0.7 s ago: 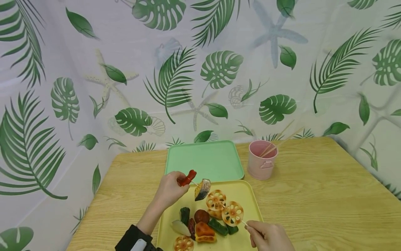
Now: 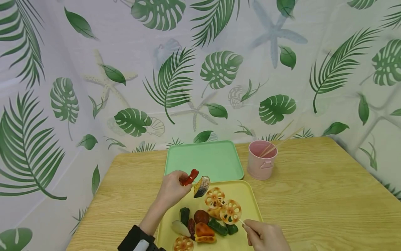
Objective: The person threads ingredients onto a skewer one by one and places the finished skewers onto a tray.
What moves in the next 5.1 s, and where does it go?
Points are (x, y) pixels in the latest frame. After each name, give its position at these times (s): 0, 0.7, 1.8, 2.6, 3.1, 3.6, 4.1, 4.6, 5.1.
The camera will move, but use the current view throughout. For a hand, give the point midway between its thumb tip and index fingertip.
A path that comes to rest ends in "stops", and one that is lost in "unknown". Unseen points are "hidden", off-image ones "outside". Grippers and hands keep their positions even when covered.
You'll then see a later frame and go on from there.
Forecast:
skewer with lotus root slices and fish: (220, 202) (217, 203) (221, 198) (230, 166) (227, 159) (224, 161) stops
red pepper piece: (192, 176) (192, 176) (200, 170) (218, 144) (221, 142) (220, 144) stops
green pepper: (184, 215) (184, 215) (184, 215) (184, 215) (184, 215) (184, 213) (187, 212) (190, 212) (190, 207)
left hand: (197, 178) (197, 177) (206, 169) (204, 169) (194, 205) (191, 211) (191, 212) (190, 211) (195, 207)
right hand: (245, 222) (238, 220) (244, 218) (241, 182) (234, 170) (233, 173) (233, 173) (233, 176) (284, 149)

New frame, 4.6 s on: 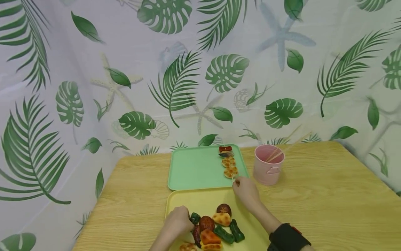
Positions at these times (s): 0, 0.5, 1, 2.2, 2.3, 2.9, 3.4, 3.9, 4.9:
green pepper: (195, 218) (194, 212) (189, 209) (191, 191) (191, 187) (199, 174) (203, 174) (205, 175) (202, 180)
bamboo skewer: hidden hidden (289, 147) (302, 151) (288, 177) (223, 213) (221, 213) (222, 212) (225, 212)
left hand: (195, 217) (199, 212) (196, 206) (196, 188) (196, 184) (203, 172) (206, 172) (207, 173) (206, 179)
right hand: (238, 180) (291, 154) (290, 144) (298, 153) (287, 166) (225, 202) (222, 204) (223, 201) (222, 200)

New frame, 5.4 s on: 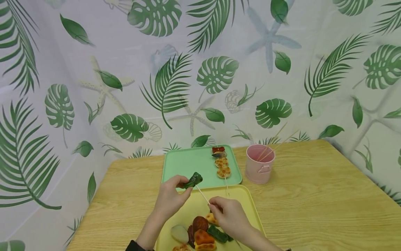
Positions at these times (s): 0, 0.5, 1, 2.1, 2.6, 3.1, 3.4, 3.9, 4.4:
green pepper: (194, 180) (190, 179) (175, 172) (178, 173) (177, 171) (175, 172) (175, 171) (177, 172) (179, 173)
bamboo skewer: (216, 213) (215, 209) (213, 200) stops
left hand: (198, 181) (195, 179) (181, 173) (184, 174) (183, 172) (181, 174) (181, 173) (183, 174) (186, 175)
right hand: (212, 199) (210, 196) (233, 206) stops

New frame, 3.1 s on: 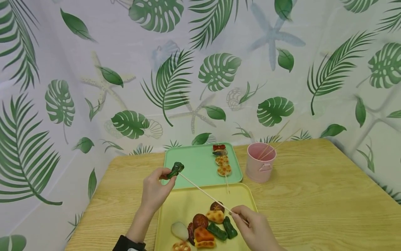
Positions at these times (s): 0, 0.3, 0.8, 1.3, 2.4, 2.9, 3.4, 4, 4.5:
green pepper: (175, 169) (175, 168) (178, 169) (180, 171) (207, 184) (214, 191) (255, 194) (248, 204) (245, 200)
bamboo skewer: (211, 197) (211, 195) (212, 196) (212, 197) (197, 179) (206, 187) (242, 180) (236, 191) (232, 186)
brown mushroom cap: (200, 221) (200, 221) (200, 221) (200, 221) (200, 221) (200, 221) (201, 222) (201, 222) (186, 189)
left hand: (182, 172) (182, 171) (184, 172) (187, 173) (211, 184) (218, 191) (208, 213) (208, 214) (194, 185)
right hand: (233, 207) (235, 204) (233, 205) (233, 206) (220, 190) (228, 195) (266, 200) (260, 210) (257, 206)

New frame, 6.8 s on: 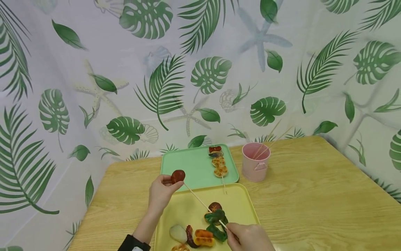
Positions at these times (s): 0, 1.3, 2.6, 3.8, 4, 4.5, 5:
green pepper: (215, 216) (206, 209) (208, 189) (252, 192) (249, 194) (246, 197) (240, 199)
bamboo skewer: (207, 207) (200, 203) (203, 184) (235, 185) (231, 185) (228, 188) (223, 190)
brown mushroom cap: (178, 176) (177, 178) (197, 180) (237, 186) (233, 188) (231, 191) (225, 192)
golden grilled chicken piece: (210, 217) (210, 217) (210, 217) (213, 217) (213, 217) (205, 205) (188, 188)
left hand: (186, 176) (186, 179) (204, 179) (218, 210) (216, 209) (210, 201) (193, 186)
right hand: (231, 223) (219, 214) (220, 195) (265, 196) (261, 196) (258, 199) (252, 200)

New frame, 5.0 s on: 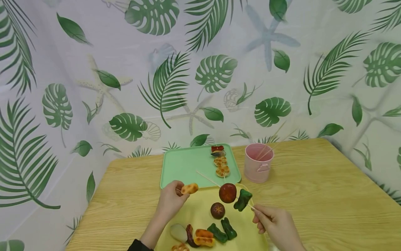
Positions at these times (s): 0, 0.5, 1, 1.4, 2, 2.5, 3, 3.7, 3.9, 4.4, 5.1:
green pepper: (242, 200) (237, 208) (236, 211) (234, 215) (236, 215) (237, 215) (232, 203) (231, 204) (231, 209) (228, 207) (224, 204)
bamboo skewer: (225, 190) (221, 201) (219, 204) (217, 208) (219, 210) (220, 209) (217, 196) (216, 196) (215, 199) (213, 197) (211, 194)
brown mushroom cap: (227, 193) (222, 203) (221, 205) (217, 209) (219, 210) (220, 208) (217, 197) (216, 196) (216, 201) (213, 198) (211, 194)
golden grilled chicken piece: (190, 188) (189, 188) (187, 186) (188, 186) (191, 193) (191, 192) (189, 178) (189, 174) (190, 175) (191, 177) (195, 178)
left hand: (195, 185) (193, 184) (193, 184) (193, 184) (195, 190) (196, 189) (193, 176) (195, 172) (194, 174) (196, 176) (200, 179)
right hand: (254, 202) (248, 212) (248, 214) (248, 222) (250, 220) (249, 219) (243, 207) (243, 208) (242, 217) (241, 214) (236, 211)

